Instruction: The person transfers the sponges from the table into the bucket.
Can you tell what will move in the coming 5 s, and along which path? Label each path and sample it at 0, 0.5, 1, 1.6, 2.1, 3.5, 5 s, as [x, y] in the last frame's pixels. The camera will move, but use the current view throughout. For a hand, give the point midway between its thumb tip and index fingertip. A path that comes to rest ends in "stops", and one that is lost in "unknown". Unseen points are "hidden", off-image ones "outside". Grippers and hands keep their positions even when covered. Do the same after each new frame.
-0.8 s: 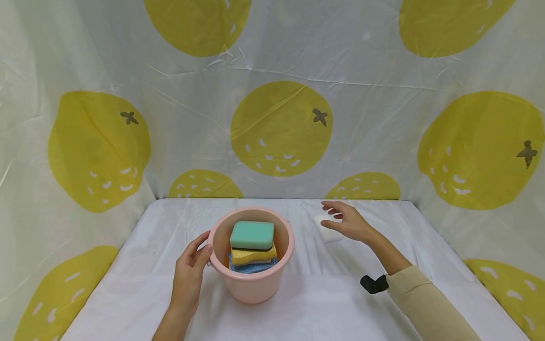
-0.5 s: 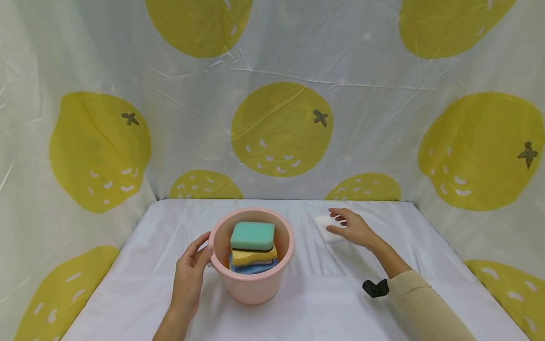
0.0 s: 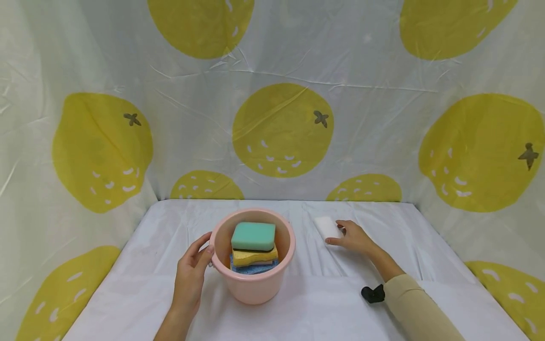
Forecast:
white sponge: [328, 229] [328, 229] [328, 229] [328, 227] [329, 224] [308, 210] [254, 233]
right hand: [337, 232] [336, 234] [339, 232] [339, 230] [341, 227] [318, 213] [265, 235]

